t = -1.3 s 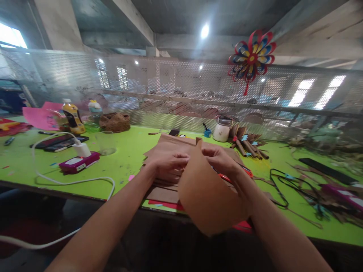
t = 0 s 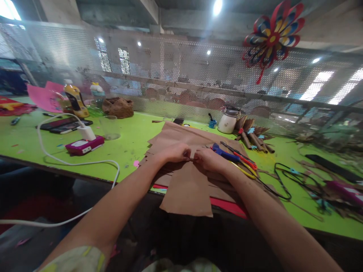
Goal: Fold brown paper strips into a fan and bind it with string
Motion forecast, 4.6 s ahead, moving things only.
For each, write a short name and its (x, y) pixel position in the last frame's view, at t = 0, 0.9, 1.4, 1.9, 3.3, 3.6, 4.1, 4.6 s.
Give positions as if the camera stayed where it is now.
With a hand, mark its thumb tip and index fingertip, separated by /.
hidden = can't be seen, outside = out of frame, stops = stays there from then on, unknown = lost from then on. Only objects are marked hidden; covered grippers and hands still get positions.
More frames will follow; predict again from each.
brown paper strip: (189, 190) (190, 188) (195, 188) (200, 189) (202, 187) (202, 186) (195, 188) (194, 189)
left hand: (189, 160)/(187, 160) (180, 161)/(186, 161) (192, 150)/(187, 155) (194, 151)/(189, 157) (194, 153)/(188, 158) (195, 152)/(187, 159) (195, 154)/(190, 159) (192, 155)/(190, 159)
right hand: (198, 161)/(196, 163) (197, 164)/(198, 164) (200, 155)/(198, 156) (199, 152)/(196, 153) (202, 150)/(209, 158) (203, 149)/(206, 157) (197, 155)/(195, 157) (198, 155)/(198, 159)

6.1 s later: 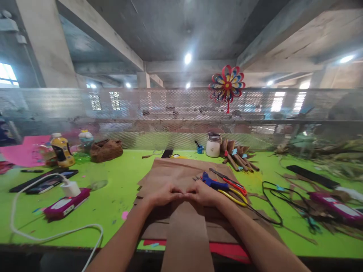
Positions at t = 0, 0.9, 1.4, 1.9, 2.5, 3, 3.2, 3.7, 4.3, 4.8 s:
brown paper strip: (187, 238) (177, 234) (187, 233) (190, 244) (190, 238) (198, 218) (194, 219) (181, 228) (183, 228) (186, 231)
blue glue gun: (212, 182) (212, 182) (212, 182) (212, 182) (212, 182) (212, 182) (212, 182) (212, 182) (204, 177) (208, 177)
left hand: (185, 197)/(184, 201) (179, 190)/(179, 193) (184, 196)/(185, 199) (187, 199)/(187, 201) (184, 193)/(182, 197) (183, 185)/(183, 190) (184, 189)/(186, 193) (182, 176)/(185, 180) (184, 186)/(184, 190) (183, 187)/(182, 190)
right hand: (185, 198)/(188, 203) (184, 190)/(191, 196) (192, 194)/(196, 201) (193, 198)/(199, 206) (193, 192)/(194, 198) (194, 180)/(187, 177) (190, 191)/(184, 189) (190, 190)/(191, 195) (207, 177)/(210, 177) (220, 188)/(220, 183)

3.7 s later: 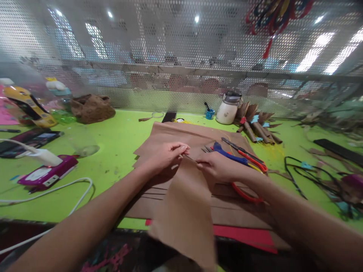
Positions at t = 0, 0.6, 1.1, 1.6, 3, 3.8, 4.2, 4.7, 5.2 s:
brown paper strip: (187, 210) (188, 205) (191, 207) (192, 200) (190, 189) (190, 190) (191, 192) (192, 195) (192, 196)
blue glue gun: (226, 153) (224, 155) (223, 154) (227, 154) (246, 131) (226, 134) stops
red-handled scissors: (246, 154) (246, 154) (246, 154) (246, 154) (246, 154) (246, 154) (237, 146) (245, 150) (282, 167)
left hand: (189, 150)/(192, 154) (189, 160)/(188, 163) (188, 160)/(186, 163) stops
right hand: (198, 166)/(199, 172) (221, 151)/(223, 150) (234, 163)/(233, 157) (243, 160)/(237, 155) (258, 135)/(255, 131) (233, 139)/(230, 136) (242, 145)/(241, 146) (250, 156)/(252, 155) (283, 169)/(279, 166)

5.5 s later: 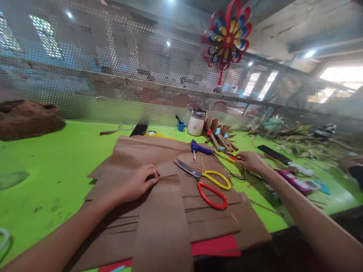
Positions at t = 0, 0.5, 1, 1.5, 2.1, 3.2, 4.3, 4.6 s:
brown paper strip: (162, 224) (164, 228) (167, 228) (174, 226) (168, 240) (177, 225) stops
red and yellow scissors: (206, 181) (206, 183) (222, 179) (220, 166) (223, 167) stops
left hand: (159, 178)/(158, 182) (159, 179)/(158, 183) (160, 179)/(158, 183) (162, 179)/(160, 183) (168, 182)/(167, 185) (171, 179)/(170, 183) (168, 179)/(164, 182) (165, 180)/(162, 184)
right hand: (238, 160)/(237, 159) (213, 190)/(204, 177) (234, 188)/(223, 173) (228, 170)/(220, 164) (184, 185)/(180, 185) (178, 180)/(180, 183) (182, 183)/(181, 184) (186, 185)/(178, 183)

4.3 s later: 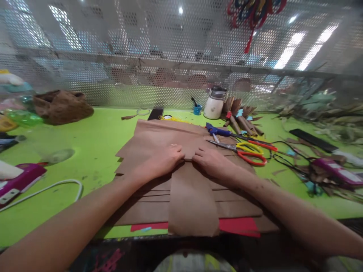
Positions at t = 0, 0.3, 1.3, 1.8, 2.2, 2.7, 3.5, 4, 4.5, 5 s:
brown paper strip: (192, 199) (194, 199) (198, 199) (196, 203) (193, 208) (198, 209) (198, 202) (219, 203) (178, 203) (192, 202)
left hand: (184, 159)/(180, 162) (181, 160)/(178, 164) (180, 154)/(182, 162) (188, 159)/(187, 165) (192, 164)/(190, 166) (189, 167)/(186, 169) (184, 162)/(179, 167) (193, 167)/(189, 173) (189, 151)/(192, 159) (189, 160)/(188, 160)
right hand: (198, 164)/(197, 165) (202, 166)/(194, 164) (203, 167)/(198, 164) (199, 162)/(193, 161) (197, 165)/(195, 169) (199, 166)/(200, 173) (205, 163)/(202, 166) (213, 173)/(196, 159) (204, 159)/(200, 162) (194, 160)/(190, 162)

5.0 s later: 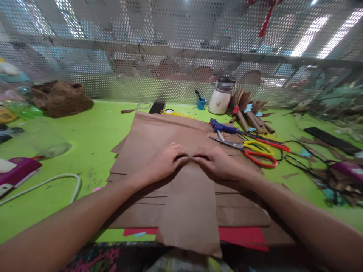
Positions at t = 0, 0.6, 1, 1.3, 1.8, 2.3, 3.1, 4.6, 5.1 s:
brown paper strip: (191, 206) (195, 204) (196, 204) (196, 203) (195, 205) (200, 206) (206, 212) (195, 211) (196, 209)
left hand: (190, 160)/(189, 159) (187, 159)/(188, 160) (184, 160)/(186, 164) (181, 161)/(183, 166) (182, 164)/(180, 169) unknown
right hand: (195, 159)/(190, 161) (195, 161)/(194, 163) (201, 161)/(199, 165) (203, 162)/(202, 165) (208, 167)/(204, 169) (208, 168)/(205, 167) (203, 167)/(203, 170) (197, 167)/(195, 171) (203, 165)/(202, 167)

